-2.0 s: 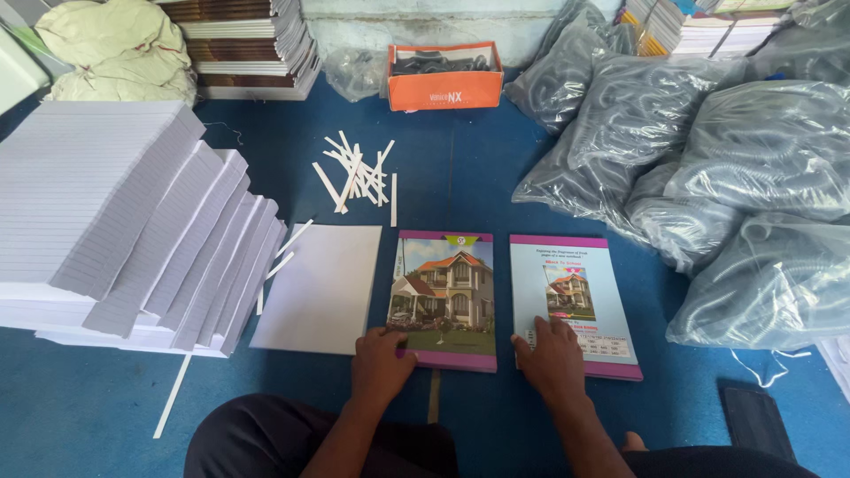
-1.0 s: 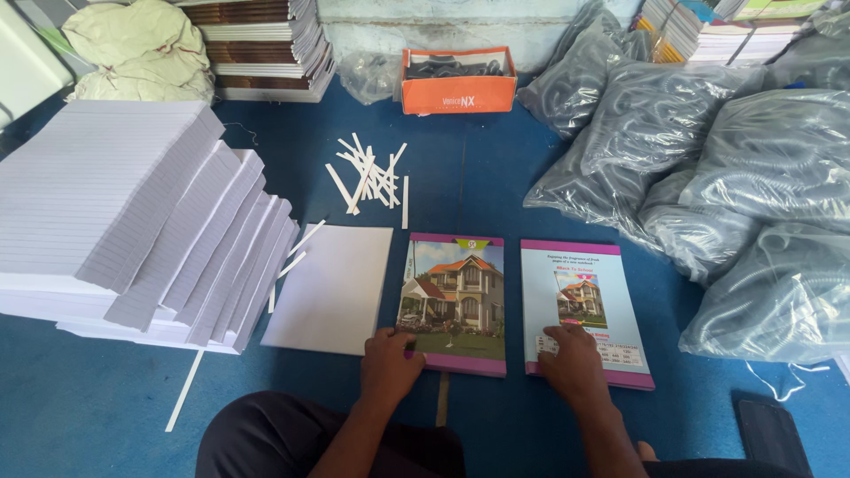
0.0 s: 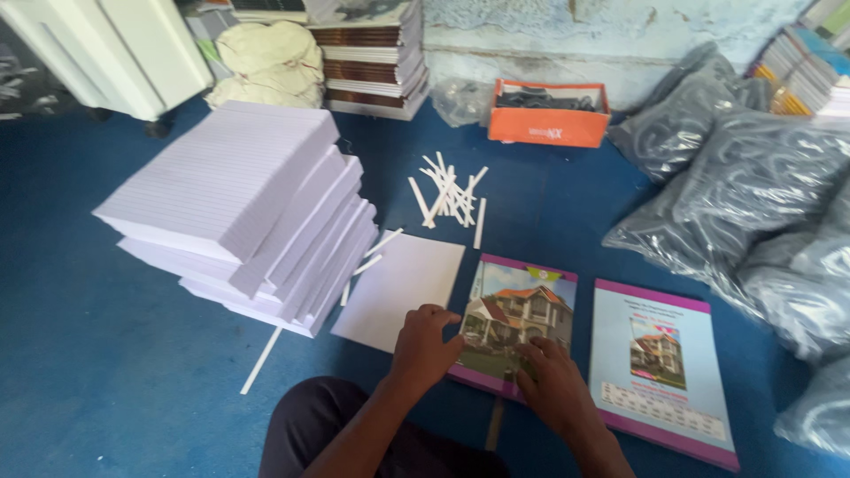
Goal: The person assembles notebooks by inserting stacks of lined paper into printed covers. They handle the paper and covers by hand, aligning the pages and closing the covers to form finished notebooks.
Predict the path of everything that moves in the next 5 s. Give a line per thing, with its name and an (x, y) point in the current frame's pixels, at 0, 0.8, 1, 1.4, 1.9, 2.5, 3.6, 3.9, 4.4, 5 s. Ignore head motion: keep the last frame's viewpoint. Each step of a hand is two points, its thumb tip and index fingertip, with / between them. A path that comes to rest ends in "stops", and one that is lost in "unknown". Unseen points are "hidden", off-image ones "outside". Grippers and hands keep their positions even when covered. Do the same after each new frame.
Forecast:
bundle of lined paper: (216, 170) (216, 170) (216, 170) (216, 170) (216, 170) (223, 171) (233, 168) (235, 168) (235, 162) (257, 148)
left hand: (462, 343)/(455, 320) (381, 258)/(378, 235) (351, 222)/(347, 209) (288, 183)/(282, 182) (257, 201)/(241, 179) (268, 196)/(240, 182) (264, 187)/(248, 178) (263, 183)/(244, 173) (252, 175)/(237, 168) (202, 155)/(208, 145)
right hand: (522, 372)/(518, 347) (507, 367)/(509, 346) (506, 369)/(509, 349) (499, 366)/(500, 345) (457, 350)/(459, 329) (457, 353)/(461, 333) (313, 186)/(316, 187) (277, 146)/(285, 169) (242, 130)/(251, 150) (255, 151)/(257, 148)

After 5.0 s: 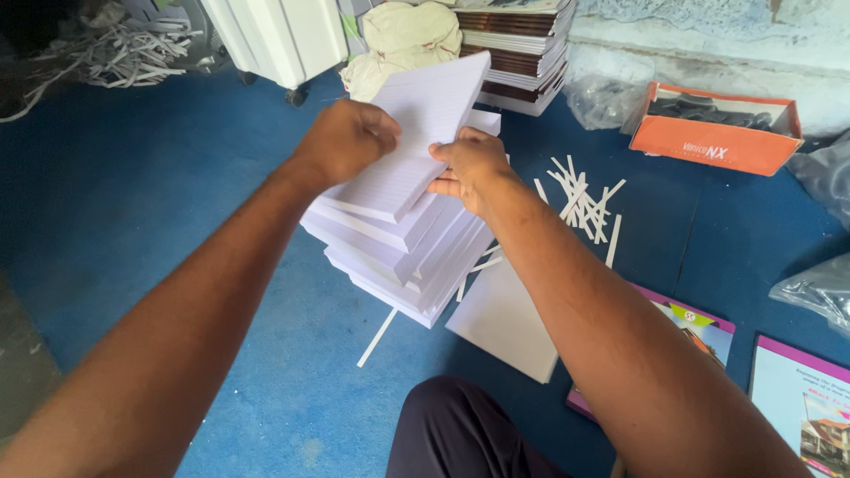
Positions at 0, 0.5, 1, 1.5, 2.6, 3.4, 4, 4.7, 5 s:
bundle of lined paper: (405, 137) (443, 111) (664, 174) (691, 346) (660, 376) stops
left hand: (389, 146)/(393, 135) (398, 108)/(351, 89) (550, 176)/(547, 172) (608, 337)/(603, 332) (600, 367)/(578, 339) (606, 372)/(590, 352) (593, 378)/(582, 362) (609, 372)/(589, 361) (625, 363)/(601, 371)
right hand: (433, 146)/(432, 143) (493, 125)/(486, 111) (747, 209)/(726, 183) (760, 380)/(757, 361) (723, 388)/(708, 394) (701, 403)/(723, 392) (698, 399)/(715, 394) (700, 404)/(717, 396) (698, 403)/(710, 395)

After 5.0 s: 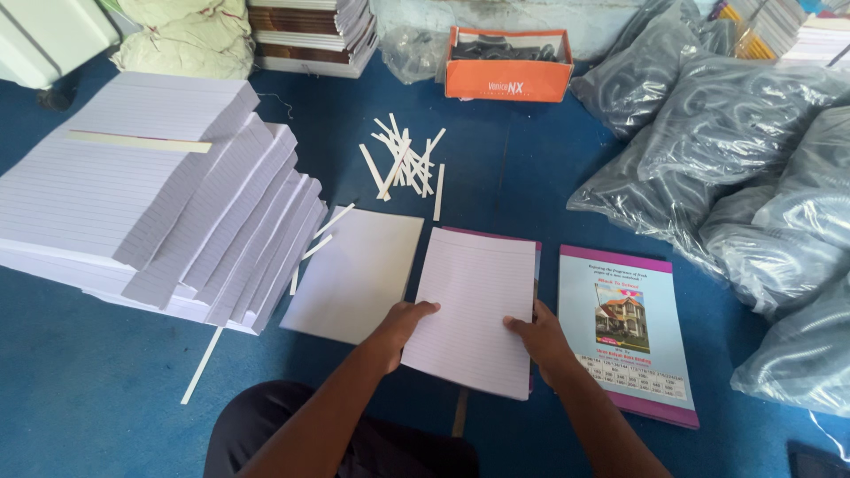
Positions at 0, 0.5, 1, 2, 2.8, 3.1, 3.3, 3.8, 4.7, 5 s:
bundle of lined paper: (473, 309) (472, 311) (448, 283) (476, 286) (478, 313) stops
front cover with large house picture: hidden hidden (477, 311) (608, 263) (534, 272) (517, 290) (512, 291) (488, 303) (484, 316) (480, 315)
left hand: (438, 306)/(430, 318) (442, 318)/(431, 304) (415, 304)/(407, 286) (445, 309)/(436, 292) (451, 321)/(442, 309) (449, 313)/(439, 311) (431, 296)/(435, 309) stops
right hand: (507, 320)/(520, 308) (506, 320)/(523, 305) (528, 321)/(542, 325) (659, 296)/(674, 292) (588, 297)/(603, 288) (569, 314)/(582, 305) (570, 316)/(577, 311) (544, 330)/(553, 323) (533, 334)/(543, 329) (532, 334)/(542, 331)

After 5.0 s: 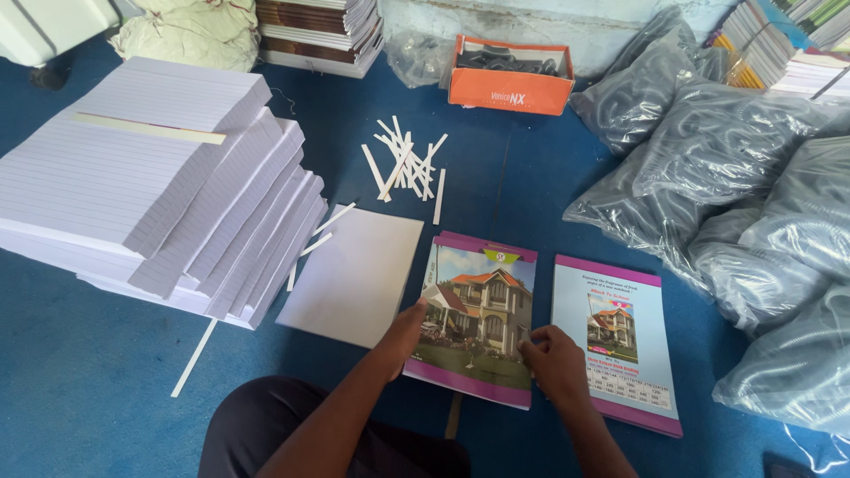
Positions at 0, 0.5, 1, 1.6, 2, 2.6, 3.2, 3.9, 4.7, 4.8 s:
bundle of lined paper: (471, 321) (472, 323) (475, 321) (476, 316) (476, 321) (448, 277) (430, 259) (481, 312) stops
front cover with large house picture: (471, 321) (472, 323) (475, 320) (476, 313) (477, 318) (448, 274) (430, 256) (482, 309) stops
light blue back cover with white reverse: (614, 340) (614, 340) (614, 340) (617, 340) (622, 324) (629, 280) (508, 317) (490, 318) hidden hidden
left hand: (421, 301)/(421, 309) (442, 323)/(438, 316) (443, 323)/(439, 312) (441, 319)/(440, 308) (443, 323)/(437, 307) (408, 296)/(406, 280) (394, 280)/(397, 268) (448, 317)/(441, 300) (456, 318)/(445, 302) (456, 318)/(447, 302)
right hand: (522, 343)/(532, 341) (522, 344)/(535, 338) (550, 330)/(571, 324) (553, 335)/(578, 332) (594, 305)/(600, 276) (669, 283)/(675, 257) (548, 319)/(564, 297) (543, 328)/(542, 309) (531, 320)/(535, 314) (529, 322)/(537, 314)

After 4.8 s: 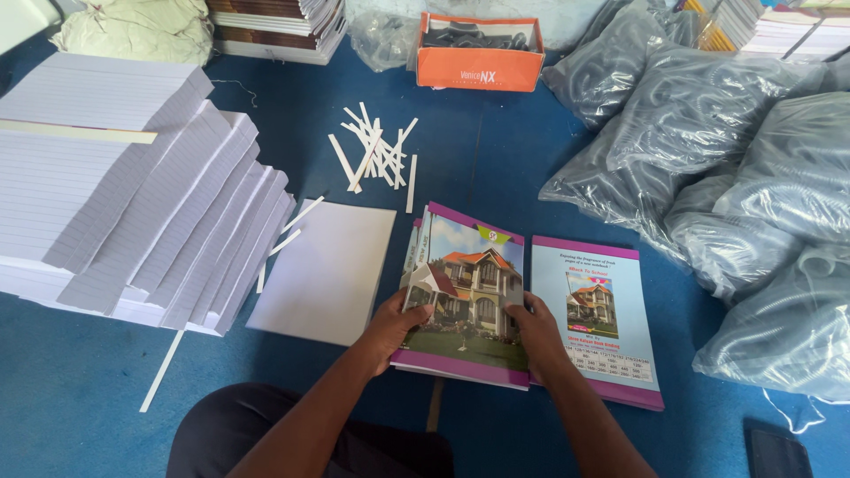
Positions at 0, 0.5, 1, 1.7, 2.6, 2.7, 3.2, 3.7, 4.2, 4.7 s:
clear plastic sheet: (324, 270) (324, 270) (324, 270) (321, 272) (402, 289) (405, 290) (419, 295) (439, 302) (464, 307) (470, 298)
left hand: (433, 307)/(425, 291) (435, 310)/(426, 296) (412, 297)/(409, 311) (373, 324)/(350, 300) (425, 308)/(411, 312) (441, 316)/(426, 318) (484, 336)/(470, 328) (455, 340)/(461, 309) (481, 344)/(493, 306) (461, 318)/(473, 284)

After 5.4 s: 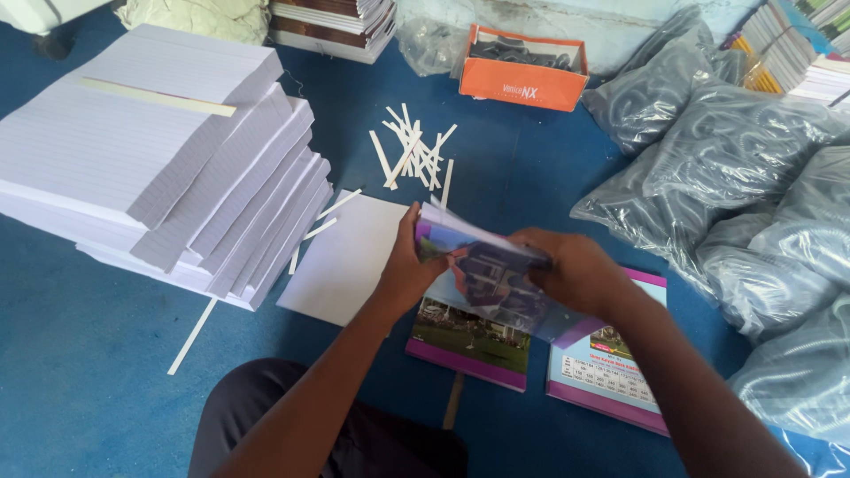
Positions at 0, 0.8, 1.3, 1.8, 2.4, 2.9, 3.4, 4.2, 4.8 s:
left hand: (450, 257)/(415, 208) (440, 263)/(436, 248) (437, 263)/(430, 241) (437, 267)/(435, 245) (437, 260)/(434, 239) (435, 261)/(439, 250) stops
right hand: (527, 279)/(507, 243) (583, 290)/(604, 258) (580, 302)/(580, 285) (579, 305)/(578, 287) (585, 297)/(589, 278) (584, 302)/(580, 293) (576, 301)/(575, 289) (586, 261)/(600, 208) (497, 276)/(497, 240)

